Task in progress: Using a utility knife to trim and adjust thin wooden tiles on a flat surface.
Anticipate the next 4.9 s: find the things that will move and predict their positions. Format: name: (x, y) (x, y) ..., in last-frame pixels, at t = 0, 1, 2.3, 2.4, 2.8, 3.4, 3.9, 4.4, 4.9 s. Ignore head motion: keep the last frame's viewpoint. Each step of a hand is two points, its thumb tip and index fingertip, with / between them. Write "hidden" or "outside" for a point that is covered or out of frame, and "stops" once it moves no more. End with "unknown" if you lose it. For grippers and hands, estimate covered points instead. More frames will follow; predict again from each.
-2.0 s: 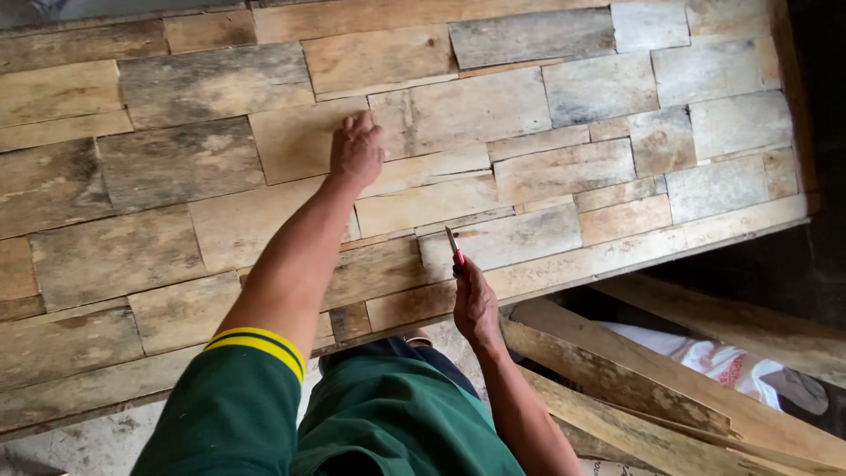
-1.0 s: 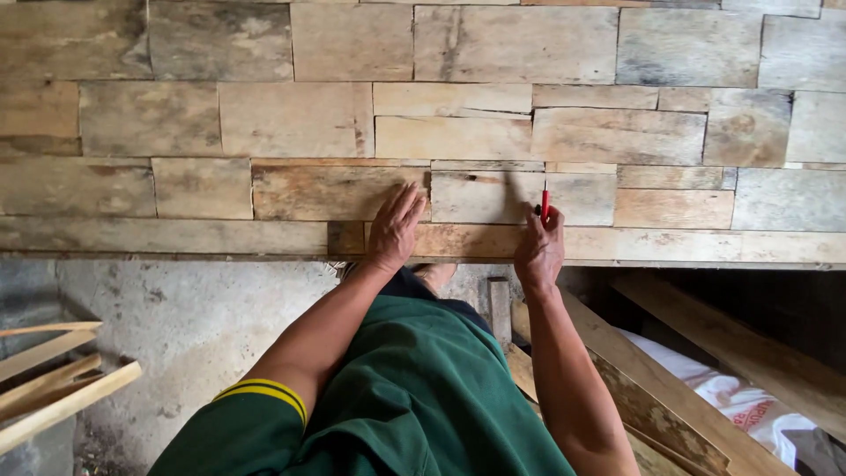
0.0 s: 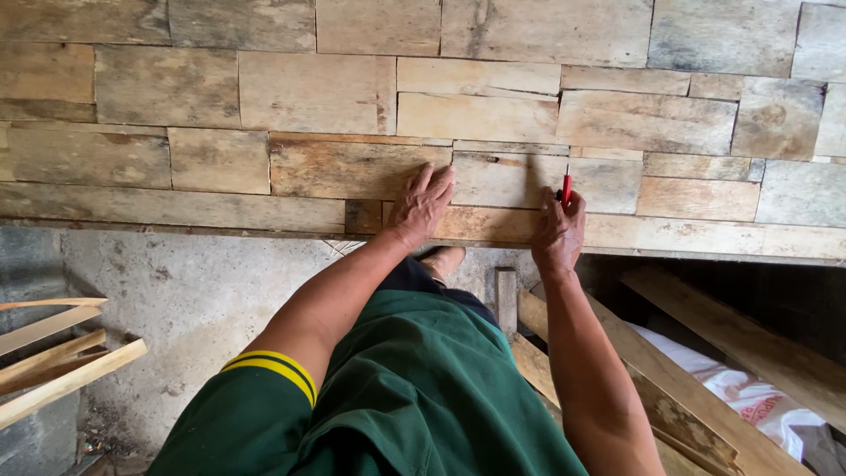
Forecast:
red utility knife: (567, 186) (457, 141) (452, 131) (451, 130) (454, 131) (499, 170) (589, 218) (684, 200) (678, 183)
left hand: (439, 204)/(452, 180) (365, 176)/(344, 141) (363, 174)/(341, 139) (363, 174)/(342, 138) (363, 173)/(342, 138) (376, 173)/(357, 135) (476, 202)/(478, 156) (536, 202)/(542, 158) (553, 201)/(556, 162)
right hand: (546, 208)/(546, 189) (442, 200)/(445, 151) (438, 197)/(440, 138) (438, 196)/(440, 138) (438, 199)/(441, 139) (465, 207)/(480, 168) (546, 229)/(567, 211) (647, 222)/(662, 201) (653, 219)/(664, 189)

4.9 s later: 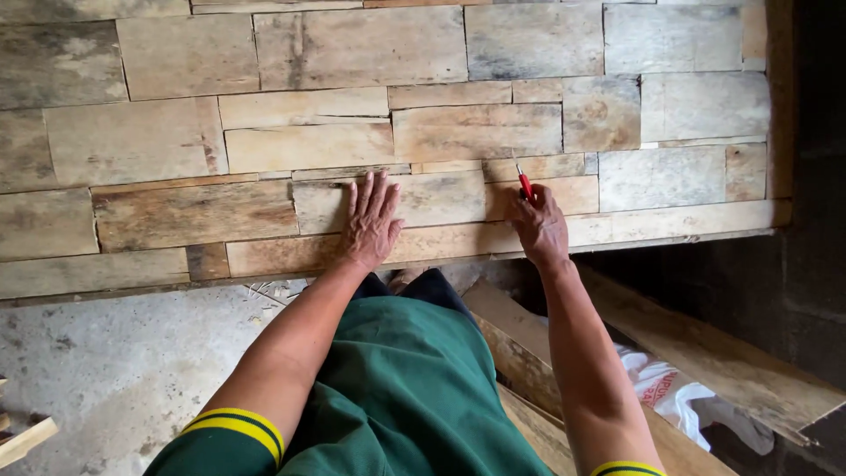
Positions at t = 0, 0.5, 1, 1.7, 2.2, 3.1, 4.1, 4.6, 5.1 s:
red utility knife: (525, 184) (523, 184) (502, 180) (499, 169) (413, 152) (409, 157) (457, 220) (452, 219) (534, 104)
left hand: (404, 220)/(396, 182) (404, 221)/(397, 185) (406, 223)/(398, 185) (406, 221)/(393, 182) (396, 201)/(364, 164) (391, 202)/(362, 167) (375, 217)/(356, 176) (370, 242)/(359, 194) (391, 234)/(378, 189)
right hand: (510, 222)/(512, 191) (512, 219)/(510, 194) (496, 211)/(490, 186) (482, 198)/(481, 176) (418, 177)/(407, 162) (416, 181)/(406, 165) (446, 242)/(439, 220) (442, 242)/(434, 221) (523, 134)/(512, 119)

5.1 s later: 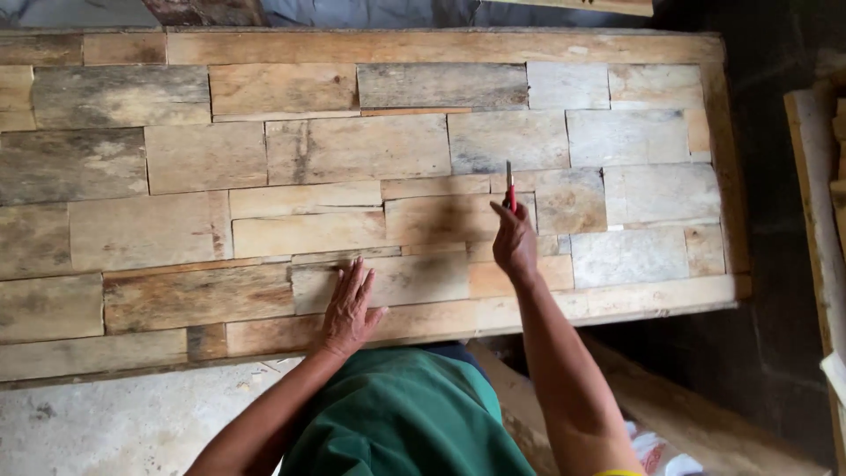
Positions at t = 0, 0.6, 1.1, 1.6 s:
red utility knife: (510, 194) (506, 102) (523, 251) (545, 284)
left hand: (385, 313)/(373, 272) (428, 294)/(406, 258) (418, 191)/(387, 157) (382, 147)/(358, 112)
right hand: (502, 220)/(492, 206) (503, 128)/(490, 118) (511, 276)/(504, 257) (522, 307)/(523, 285)

